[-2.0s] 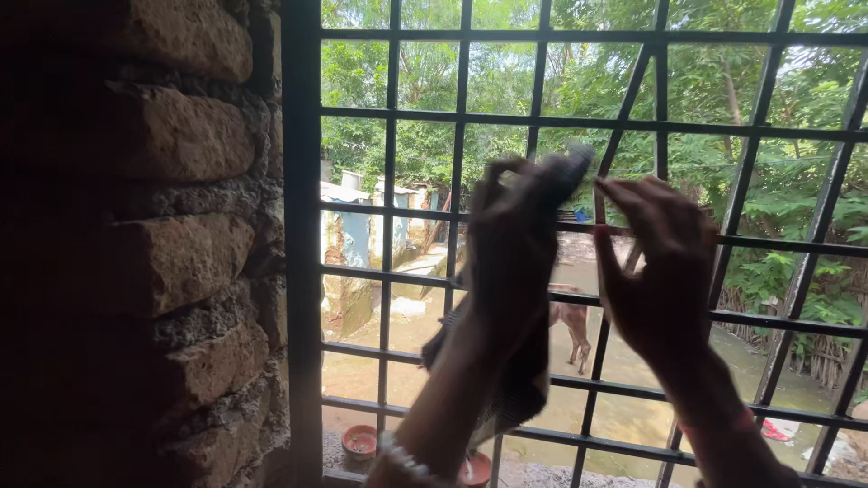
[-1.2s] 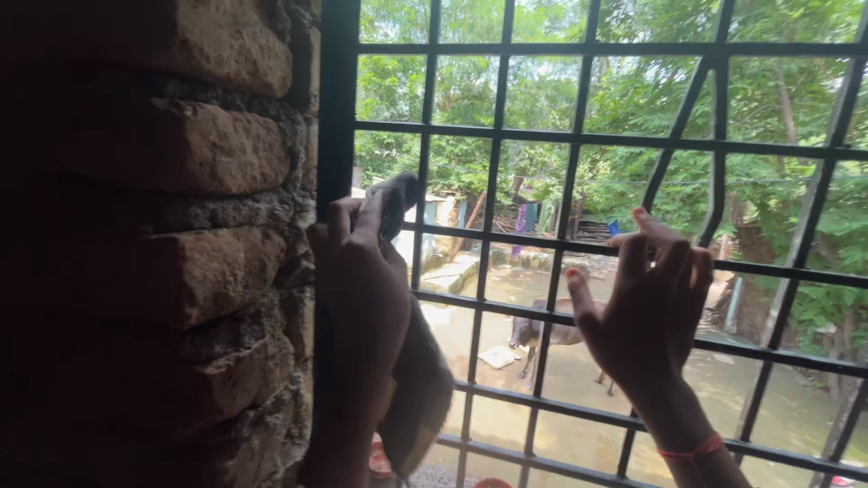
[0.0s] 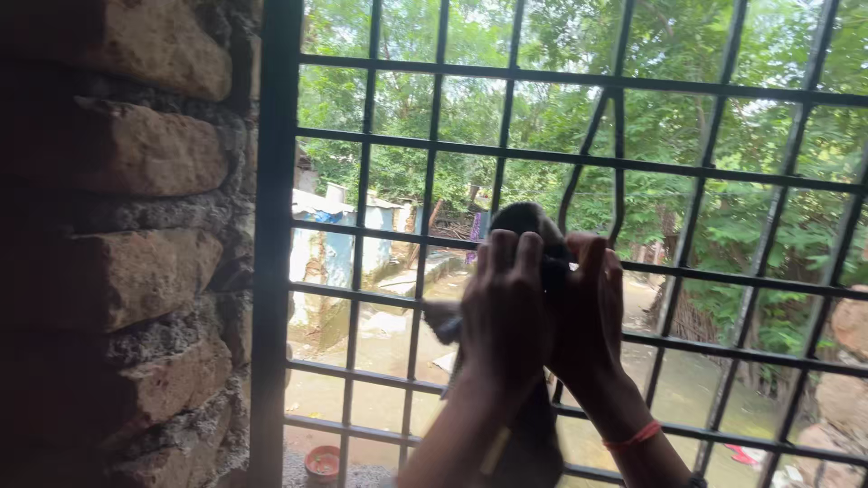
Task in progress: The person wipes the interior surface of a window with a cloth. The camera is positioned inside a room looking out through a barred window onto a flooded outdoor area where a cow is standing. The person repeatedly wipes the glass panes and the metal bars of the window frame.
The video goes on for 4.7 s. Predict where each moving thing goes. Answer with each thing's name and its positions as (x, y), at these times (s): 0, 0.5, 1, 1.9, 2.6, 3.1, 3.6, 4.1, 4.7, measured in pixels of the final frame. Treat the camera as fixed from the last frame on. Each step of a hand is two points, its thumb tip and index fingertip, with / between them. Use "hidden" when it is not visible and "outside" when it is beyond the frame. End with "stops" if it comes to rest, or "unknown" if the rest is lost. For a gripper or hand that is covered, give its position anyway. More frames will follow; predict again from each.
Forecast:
dark checkered cloth: (526, 407) (447, 363) (425, 377) (501, 384) (477, 416) (476, 413) outside (625, 413) (588, 392)
left hand: (538, 283)/(533, 248) (452, 252)/(460, 228) (424, 260)/(424, 229) (503, 403)/(491, 357) (465, 439)/(465, 407) (466, 428)/(465, 394) (401, 402)/(393, 364) (561, 410)/(536, 374) (533, 424)/(518, 397)
right hand: (515, 280)/(561, 248) (509, 295)/(550, 264) (513, 300)/(540, 250) (487, 402)/(510, 346) (484, 448)/(514, 392) (487, 439)/(512, 390) outside/(540, 426) (622, 438)/(667, 398) (582, 417)/(600, 392)

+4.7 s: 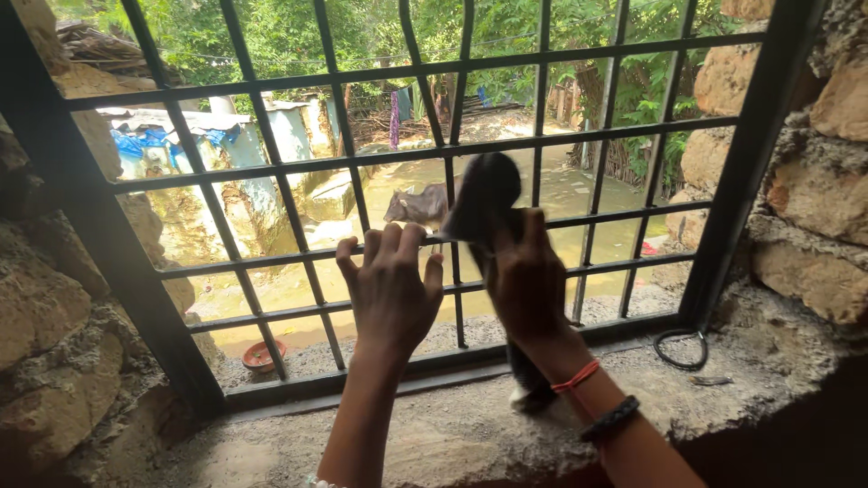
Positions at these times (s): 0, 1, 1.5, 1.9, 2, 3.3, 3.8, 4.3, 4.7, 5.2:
dark checkered cloth: (481, 217) (539, 241) (470, 254) (544, 254) (574, 251) (583, 260) (486, 248) (676, 235) (488, 263) (524, 248)
left hand: (436, 260)/(418, 240) (441, 274)/(434, 226) (443, 269)/(433, 227) (438, 277)/(437, 229) (437, 278)/(435, 229) (438, 276)/(431, 237) (442, 275)/(433, 229) (439, 278)/(440, 230) (454, 279)/(436, 232) (446, 273)/(444, 227)
right hand: (479, 242)/(492, 214) (537, 264)/(530, 242) (453, 286)/(456, 249) (560, 267)/(557, 251) (584, 264)/(578, 246) (601, 230)/(600, 224) (485, 261)/(487, 248) (686, 229)/(697, 221) (484, 281)/(482, 258) (525, 254)/(533, 240)

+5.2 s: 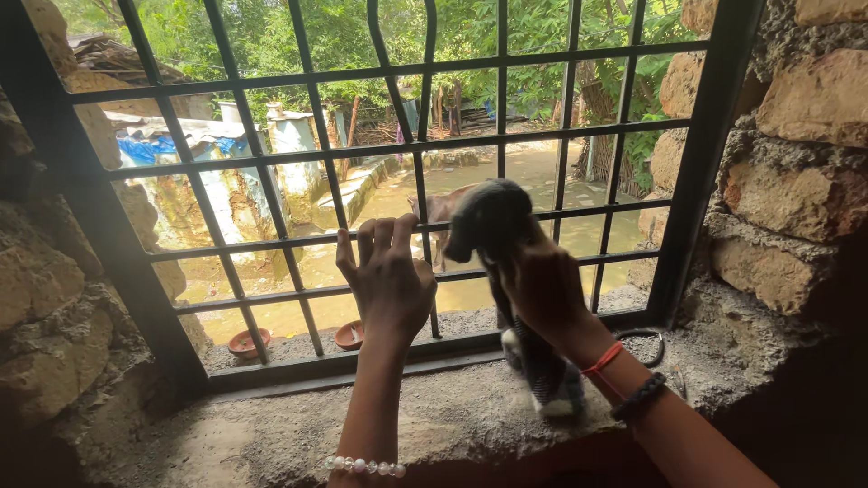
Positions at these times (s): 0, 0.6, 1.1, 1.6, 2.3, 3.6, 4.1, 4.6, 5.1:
dark checkered cloth: (491, 244) (436, 242) (453, 229) (370, 246) (396, 358) (379, 375) (361, 360) (317, 380) (313, 360)
left hand: (417, 267)/(414, 223) (416, 251)/(423, 224) (437, 252)/(437, 220) (337, 266)/(341, 232) (364, 234)/(347, 226) (393, 239)/(378, 232) (434, 241)/(416, 224) (323, 236)/(307, 242) (387, 249)/(374, 228)
right hand: (492, 250)/(500, 237) (424, 258)/(413, 235) (445, 272)/(453, 229) (429, 272)/(452, 217) (439, 270)/(449, 222) (438, 264)/(452, 221) (431, 253)/(457, 217) (440, 256)/(457, 225) (395, 239)/(386, 197)

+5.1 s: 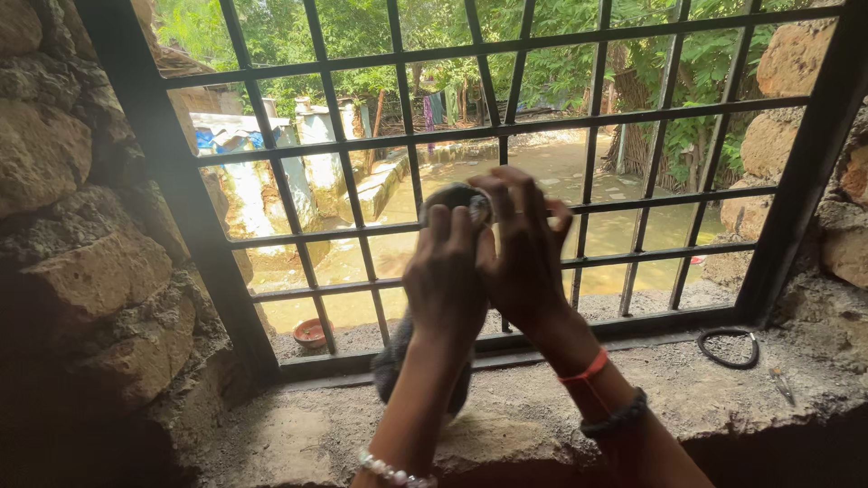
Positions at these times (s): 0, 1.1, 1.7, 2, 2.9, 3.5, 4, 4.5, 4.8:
dark checkered cloth: (400, 346) (436, 379) (310, 366) (336, 379) (321, 373) (464, 319) (493, 300) (612, 296) (480, 317)
left hand: (472, 234)/(459, 212) (451, 230)/(440, 231) (383, 245)/(372, 243) (298, 244)/(290, 252) (304, 237)/(292, 227) (457, 235)/(473, 229) (456, 253)/(442, 215) (441, 259)/(440, 212) (454, 255)/(442, 214)
right hand: (482, 223)/(477, 179) (448, 240)/(456, 214) (425, 266)/(450, 212) (402, 283)/(448, 226) (412, 277)/(423, 212) (472, 264)/(484, 218) (471, 237)/(474, 190) (604, 222)/(629, 186) (471, 238)/(480, 190)

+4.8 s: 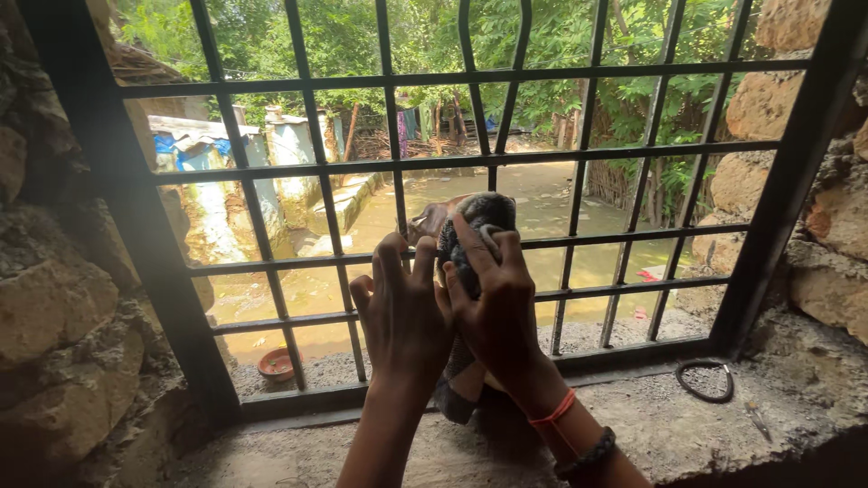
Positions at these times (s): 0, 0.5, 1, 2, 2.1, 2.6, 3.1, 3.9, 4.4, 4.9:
dark checkered cloth: (464, 355) (585, 327) (470, 362) (470, 352) (494, 343) (516, 335) (549, 331) (533, 332) (619, 308) (665, 291)
right hand: (456, 269)/(467, 220) (606, 248)/(628, 215) (445, 265)/(458, 209) (476, 260)/(467, 224) (505, 262)/(500, 224) (528, 252)/(534, 213) (554, 250)/(562, 209) (555, 253)/(554, 213) (677, 265)/(691, 220) (744, 262)/(755, 229)

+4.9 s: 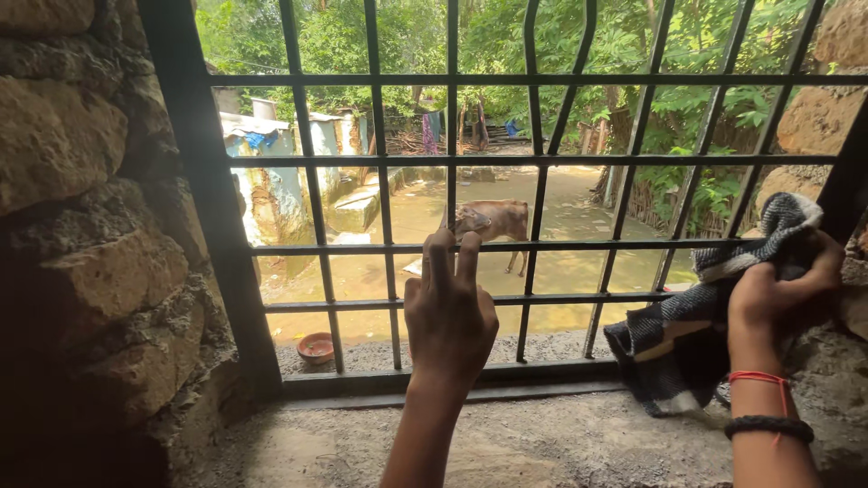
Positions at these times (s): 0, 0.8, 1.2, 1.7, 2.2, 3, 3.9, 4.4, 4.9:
dark checkered cloth: (698, 305) (490, 277) (579, 333) (497, 360) (481, 274) (449, 265) (415, 272) (429, 267) (390, 285)
left hand: (470, 290)/(469, 234) (484, 283)/(465, 236) (465, 298)/(466, 232) (476, 284)/(465, 236) (473, 275)/(459, 228) (454, 271)/(432, 235) (409, 270)/(406, 236) (424, 265)/(417, 236) (379, 263)/(376, 234)
right hand: (784, 281)/(799, 248) (480, 290)/(492, 254) (607, 253)/(624, 237) (492, 275)/(503, 233) (474, 281)/(486, 231) (450, 281)/(462, 237) (436, 286)/(462, 240) (443, 267)/(461, 244) (407, 278)/(416, 232)

